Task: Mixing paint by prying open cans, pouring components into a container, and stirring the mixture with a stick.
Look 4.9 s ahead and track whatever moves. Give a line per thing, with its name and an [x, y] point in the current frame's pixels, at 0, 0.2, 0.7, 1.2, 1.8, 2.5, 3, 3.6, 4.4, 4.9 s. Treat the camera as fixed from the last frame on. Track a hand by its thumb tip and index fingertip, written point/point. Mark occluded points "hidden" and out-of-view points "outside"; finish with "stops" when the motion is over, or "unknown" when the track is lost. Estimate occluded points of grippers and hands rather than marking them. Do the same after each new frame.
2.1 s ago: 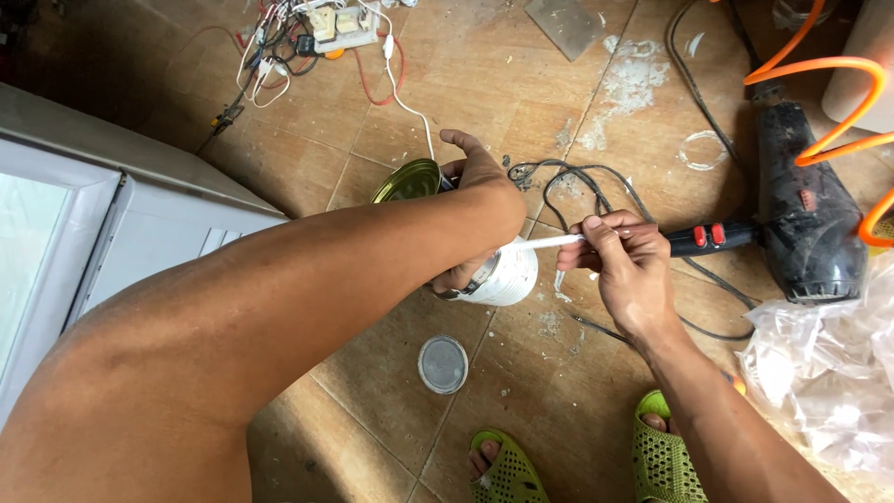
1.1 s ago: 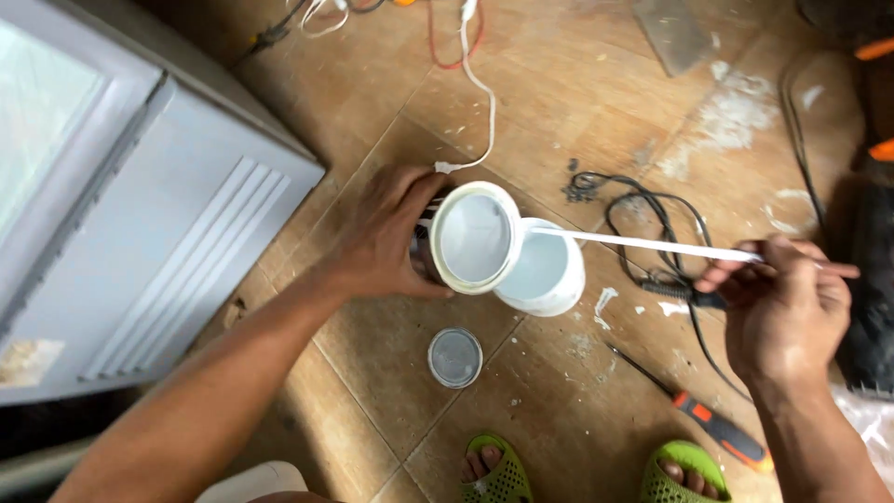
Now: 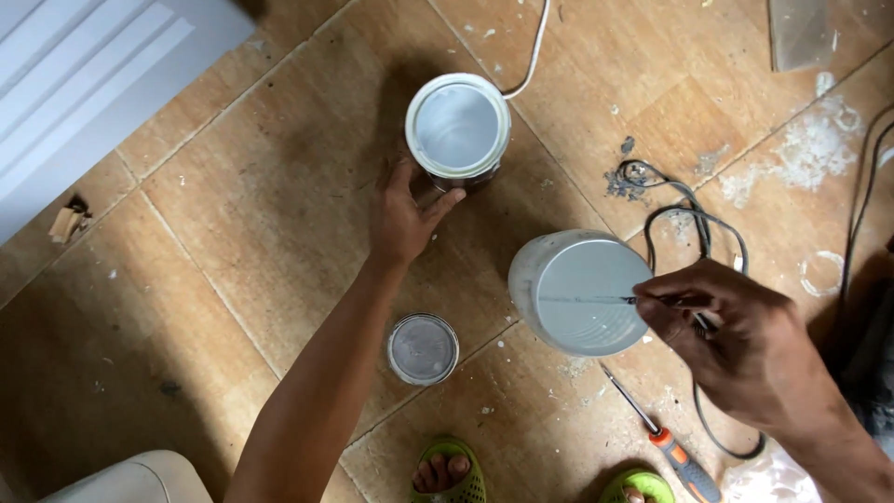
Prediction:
thin paint-coated stirring stick: [629, 299] [648, 281] [645, 334] [702, 354] [630, 336] [636, 348] [660, 373] [675, 341] [755, 482] [676, 359]
white ribbed plastic jar: [580, 292] [580, 292] [574, 278] [562, 284] [542, 286] [538, 293] [544, 291] [544, 295] [570, 271] [568, 305]
left hand: [461, 196]/[426, 161] [443, 211]/[388, 157] [588, 362]/[540, 243] [565, 372]/[552, 257] [547, 382]/[531, 262] [542, 381]/[529, 270] [549, 384]/[530, 266] [558, 383]/[525, 285] [598, 386]/[478, 393] [605, 418]/[516, 303]
right hand: [647, 315]/[644, 302] [647, 295]/[650, 291] [641, 343]/[633, 326] [712, 374]/[699, 356] [653, 366]/[636, 345] [649, 370]/[636, 352] [678, 377]/[663, 374] [705, 364]/[689, 344] outside [694, 393]/[687, 366]

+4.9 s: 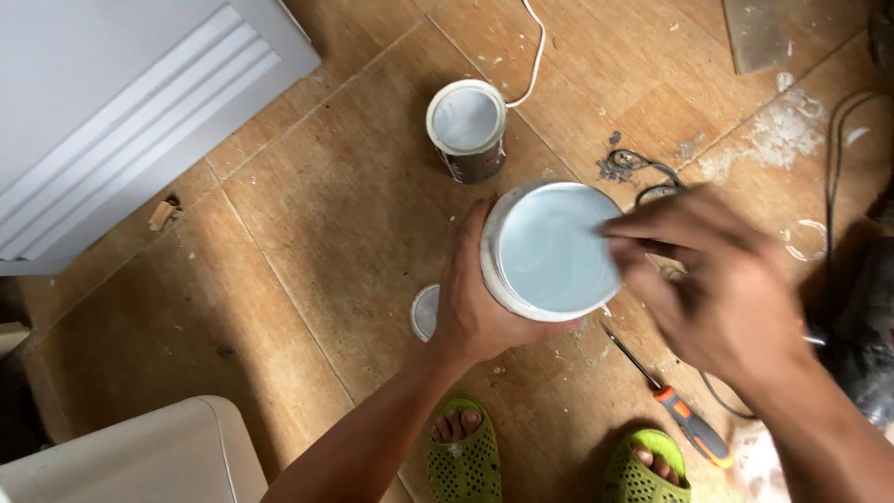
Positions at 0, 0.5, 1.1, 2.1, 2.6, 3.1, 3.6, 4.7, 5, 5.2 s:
thin paint-coated stirring stick: [608, 233] [622, 261] [627, 255] [609, 277] [613, 224] [616, 258] hidden [614, 242] [617, 241] [606, 269]
white ribbed plastic jar: [553, 250] [573, 306] [559, 305] [555, 252] [558, 256] [549, 246] [539, 237] [543, 247] [546, 248] [548, 253]
left hand: [569, 313]/[491, 199] [587, 365]/[540, 265] [568, 366]/[518, 258] [570, 322]/[503, 203] [565, 321]/[500, 204] [555, 296]/[492, 194] [547, 283]/[494, 191] [553, 300]/[498, 194] stops
right hand: [620, 256]/[617, 240] [633, 237]/[641, 247] [600, 253]/[606, 260] [595, 264]/[616, 289] [611, 241]/[621, 245] [620, 269]/[623, 265] [637, 272]/[631, 284] [627, 263]/[619, 263] [628, 264]/[621, 266] [619, 276]/[613, 279]

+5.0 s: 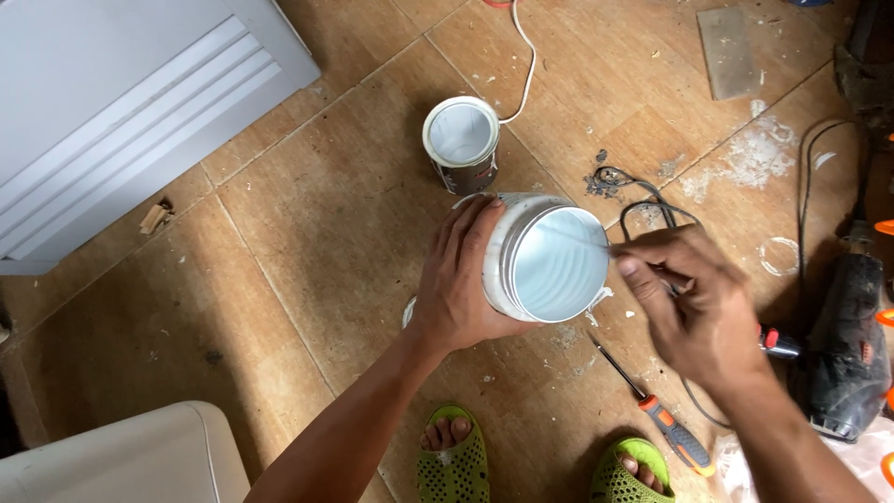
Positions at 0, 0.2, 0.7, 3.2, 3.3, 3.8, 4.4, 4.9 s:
thin paint-coated stirring stick: [608, 250] [597, 276] hidden hidden hidden hidden [615, 211] [615, 211]
white ribbed plastic jar: [541, 257] [543, 262] [543, 275] hidden hidden [571, 235] stops
orange coiled air hose: [884, 314] [884, 314] [884, 314] [884, 314] outside outside outside outside
left hand: [547, 309]/[500, 205] [545, 313]/[501, 207] [559, 325]/[523, 221] unknown
right hand: [619, 270]/[612, 273] [610, 282]/[605, 285] [603, 292]/[600, 293] outside outside outside outside outside

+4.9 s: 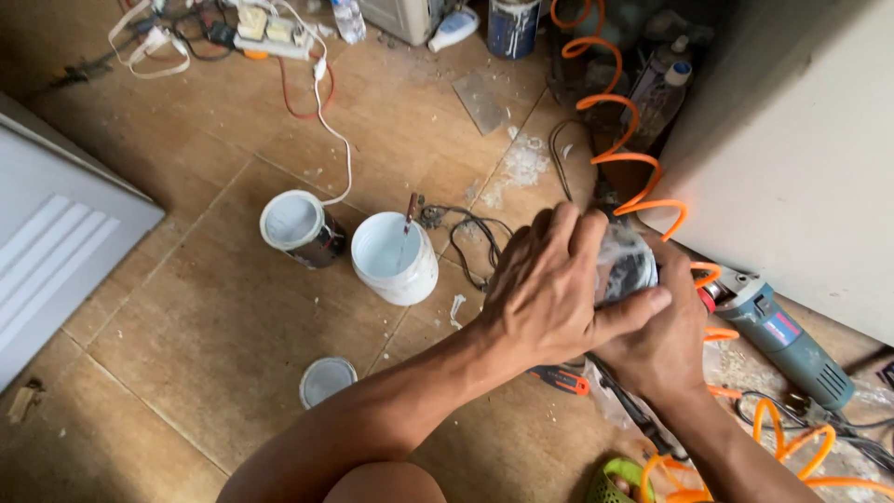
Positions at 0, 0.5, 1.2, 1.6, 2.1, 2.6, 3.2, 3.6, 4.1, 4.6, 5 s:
metal spray gun with paint cup: [624, 300] [671, 365] [509, 254] [425, 208] [407, 206] [410, 208] [407, 207] [407, 205] [410, 202] stops
paint-stained spray gun cup lid: [615, 268] [394, 256] [395, 320] [389, 382] [390, 382] [394, 383] [400, 381] [399, 378] stops
orange coiled air hose: [705, 321] [650, 281] [710, 392] [672, 281] [657, 256] [645, 255] [620, 273] stops
left hand: [658, 297]/[596, 247] [375, 247]/[397, 222] [389, 312]/[406, 311] [390, 391]/[397, 362] [389, 392]/[398, 362] [386, 391]/[405, 362] [396, 388]/[409, 359] [394, 384]/[409, 357] stops
right hand: [582, 312]/[649, 242] [597, 383]/[654, 305] [498, 295]/[496, 176] [424, 240]/[392, 170] [392, 207]/[378, 188] [397, 204]/[384, 190] [393, 198]/[380, 189] [392, 201]/[380, 191] [393, 199]/[383, 186] [395, 197]/[380, 185] [400, 199]/[386, 186]

